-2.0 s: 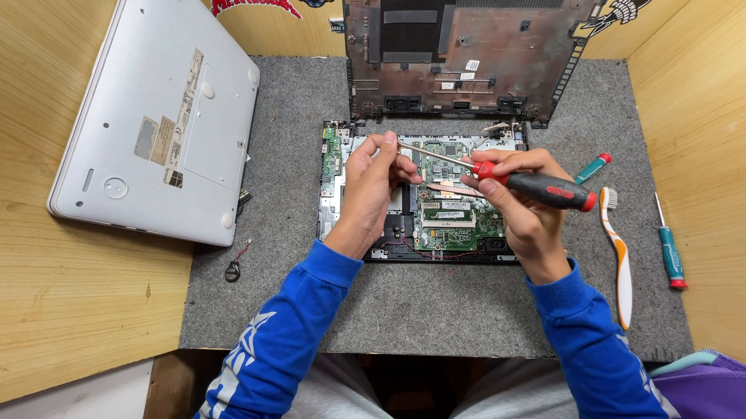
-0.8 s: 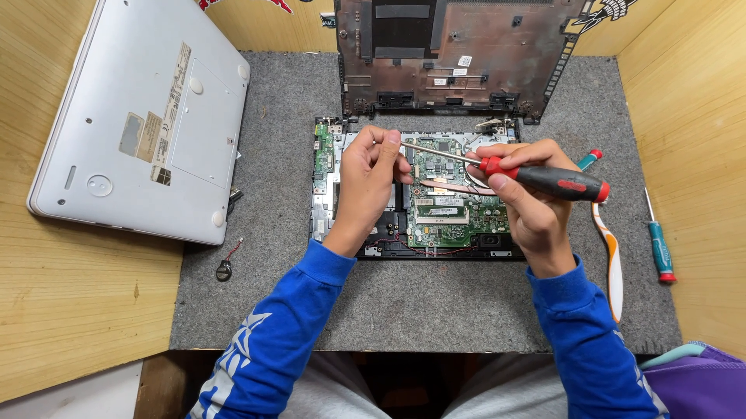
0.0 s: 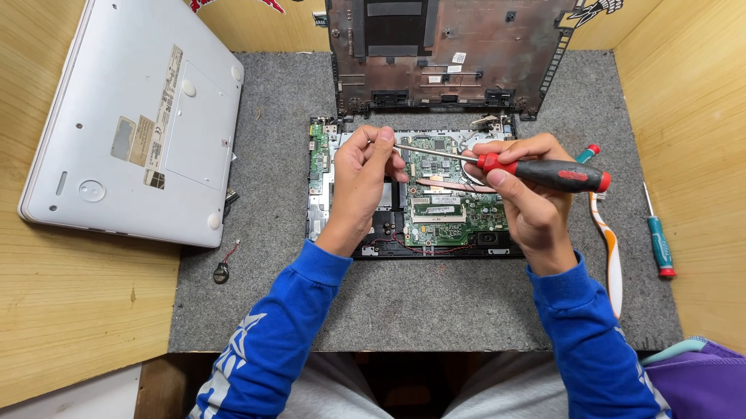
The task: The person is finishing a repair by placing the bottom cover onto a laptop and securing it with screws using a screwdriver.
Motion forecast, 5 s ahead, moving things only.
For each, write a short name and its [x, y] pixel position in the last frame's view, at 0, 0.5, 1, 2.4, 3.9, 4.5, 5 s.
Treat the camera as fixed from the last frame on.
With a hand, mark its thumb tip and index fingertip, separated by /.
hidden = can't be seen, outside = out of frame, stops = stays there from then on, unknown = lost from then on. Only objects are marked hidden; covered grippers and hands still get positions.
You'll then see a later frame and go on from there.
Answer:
red and black screwdriver: [515, 168] [517, 167] [513, 169] [545, 153] [656, 137] [608, 135] [612, 135]
left hand: [389, 129]/[395, 145] [379, 128]/[387, 143] [387, 129]/[393, 145] [371, 115]/[381, 114] [437, 188]/[433, 179] [386, 138]/[388, 119] [289, 121]/[277, 92]
right hand: [494, 169]/[508, 160] [495, 167]/[509, 160] [486, 172]/[502, 163] [531, 153]/[542, 144] [661, 120]/[662, 122] [608, 121]/[608, 122] [610, 120]/[611, 123]

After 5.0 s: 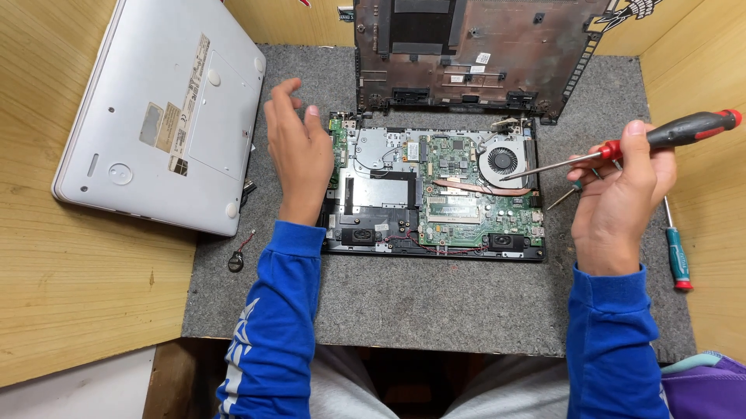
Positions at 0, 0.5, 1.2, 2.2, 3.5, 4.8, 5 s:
red and black screwdriver: [635, 143] [618, 145] [603, 142] [636, 148] [616, 196] stops
black laptop bottom cover: [473, 47] [473, 47] [473, 47] [473, 47] [477, 49] [449, 136] [446, 164]
left hand: [310, 113]/[299, 84] [337, 126]/[315, 88] [461, 183]/[466, 155] [310, 127]/[303, 125] [362, 91]/[368, 98] [321, 117]/[343, 106] [320, 131]/[341, 113]
right hand: [635, 128]/[635, 131] [615, 127]/[617, 132] [603, 127]/[607, 128] [631, 122]/[634, 123] [557, 104]/[573, 86] [537, 126]/[532, 109] [544, 137]/[527, 115]

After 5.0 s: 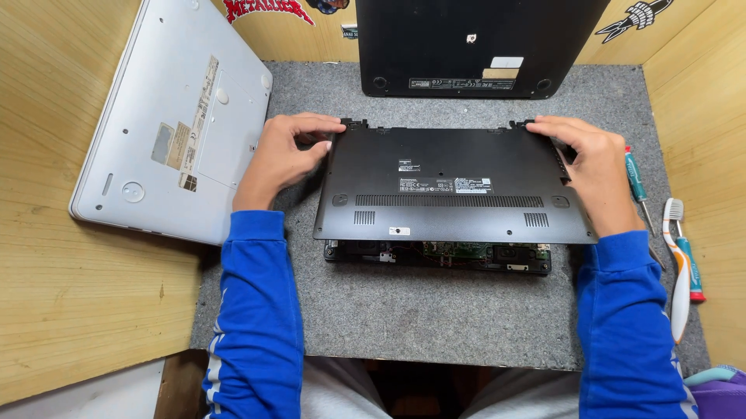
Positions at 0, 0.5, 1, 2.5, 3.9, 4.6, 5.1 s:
black laptop bottom cover: [450, 180] [441, 182] [435, 194] [440, 201] [453, 159] [439, 100] [457, 122]
black laptop with motherboard: [438, 254] [438, 254] [438, 254] [438, 254] [453, 159] [439, 104] [458, 124]
left hand: [325, 146]/[346, 128] [350, 123]/[357, 108] [314, 96]/[346, 90] [354, 122]/[333, 126] [337, 90]/[342, 111] [321, 87]/[325, 73] [369, 127]/[359, 94]
right hand: [545, 150]/[529, 129] [583, 195]/[536, 141] [567, 177]/[532, 138] [531, 146]/[546, 124] [571, 126]/[563, 104] [542, 144]/[532, 134] [565, 144]/[676, 59]

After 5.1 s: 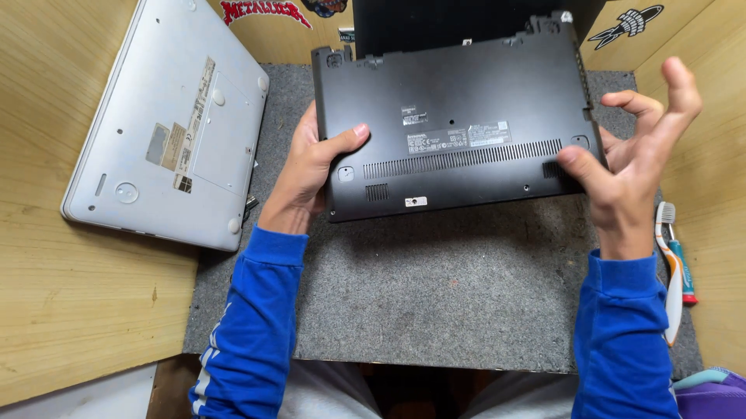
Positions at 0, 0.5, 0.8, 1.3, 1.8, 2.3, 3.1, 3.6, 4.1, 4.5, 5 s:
black laptop bottom cover: [455, 126] [447, 144] [435, 135] [460, 126] [460, 132] [443, 132] [456, 125] [472, 142] [469, 148] [465, 159] [462, 156]
black laptop with motherboard: [455, 128] [447, 149] [435, 141] [461, 131] [461, 138] [443, 139] [456, 131] [472, 147] [469, 152] [465, 162] [462, 159]
left hand: [367, 131]/[356, 98] [365, 137]/[368, 138] [283, 84]/[297, 81] [411, 186]/[431, 109] [415, 151]/[434, 140] [462, 153]/[471, 150] [357, 145]/[359, 138] [391, 175]/[404, 137] [378, 171]/[390, 139] [371, 187]/[374, 120] [355, 134]/[349, 127]
right hand: [561, 147]/[669, 64] [548, 162]/[551, 155] [532, 160]/[539, 156] [569, 145]/[566, 140] [550, 162]/[533, 155] [530, 167]/[556, 133] [574, 144]/[583, 136] [514, 170]/[501, 171] [586, 149]/[576, 140] [572, 175]/[569, 155] [566, 180]/[577, 144]

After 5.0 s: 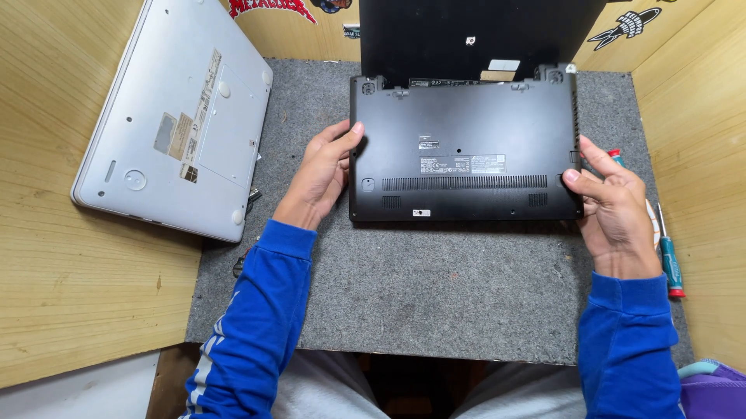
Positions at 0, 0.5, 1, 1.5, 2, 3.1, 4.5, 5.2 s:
red and black screwdriver: [633, 223] [633, 223] [633, 223] [633, 223] [635, 178] [661, 166] [632, 158] [519, 129]
black laptop bottom cover: [464, 151] [459, 166] [434, 185] [441, 201] [459, 169] [449, 177] [449, 177] [440, 172]
black laptop with motherboard: [464, 154] [459, 166] [434, 185] [441, 202] [457, 172] [449, 178] [449, 178] [440, 175]
left hand: [361, 126]/[354, 121] [355, 122]/[367, 119] [343, 114]/[352, 116] [384, 147]/[373, 121] [381, 127]/[347, 130] [288, 151]/[283, 156] [390, 141]/[385, 148] [368, 148]/[361, 118]
right hand: [566, 174]/[577, 140] [564, 159]/[549, 153] [568, 164]/[566, 138] [523, 179]/[551, 146] [576, 165]/[601, 144] [682, 189]/[683, 172] [685, 164]/[655, 163] [529, 122]/[542, 123]

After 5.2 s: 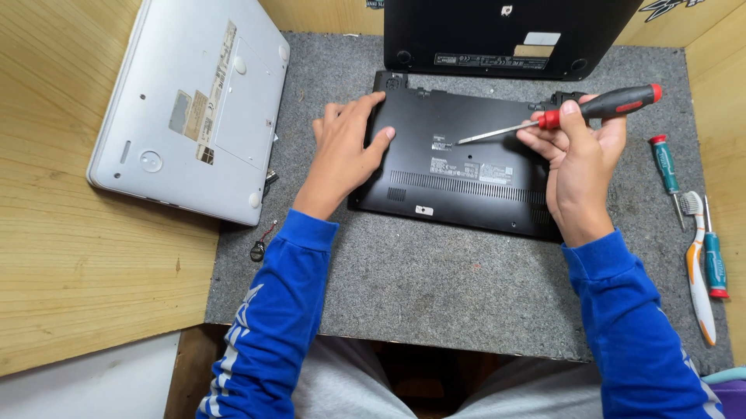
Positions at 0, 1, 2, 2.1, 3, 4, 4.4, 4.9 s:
red and black screwdriver: [571, 114] [590, 130] [621, 100] [612, 99] [524, 111] [419, 134] [451, 120] [440, 128]
left hand: [390, 130]/[383, 98] [409, 59]/[409, 64] [404, 99]/[402, 109] [403, 98]/[401, 109] [288, 54]/[297, 66] [331, 111]/[327, 124] [322, 115]/[322, 127] [332, 94]/[339, 105]
right hand: [569, 104]/[583, 106] [587, 118]/[603, 111] [619, 88]/[644, 94] [611, 86]/[633, 95] [520, 99]/[525, 103] [405, 128]/[424, 125] [438, 108]/[454, 109] [427, 118]/[446, 116]

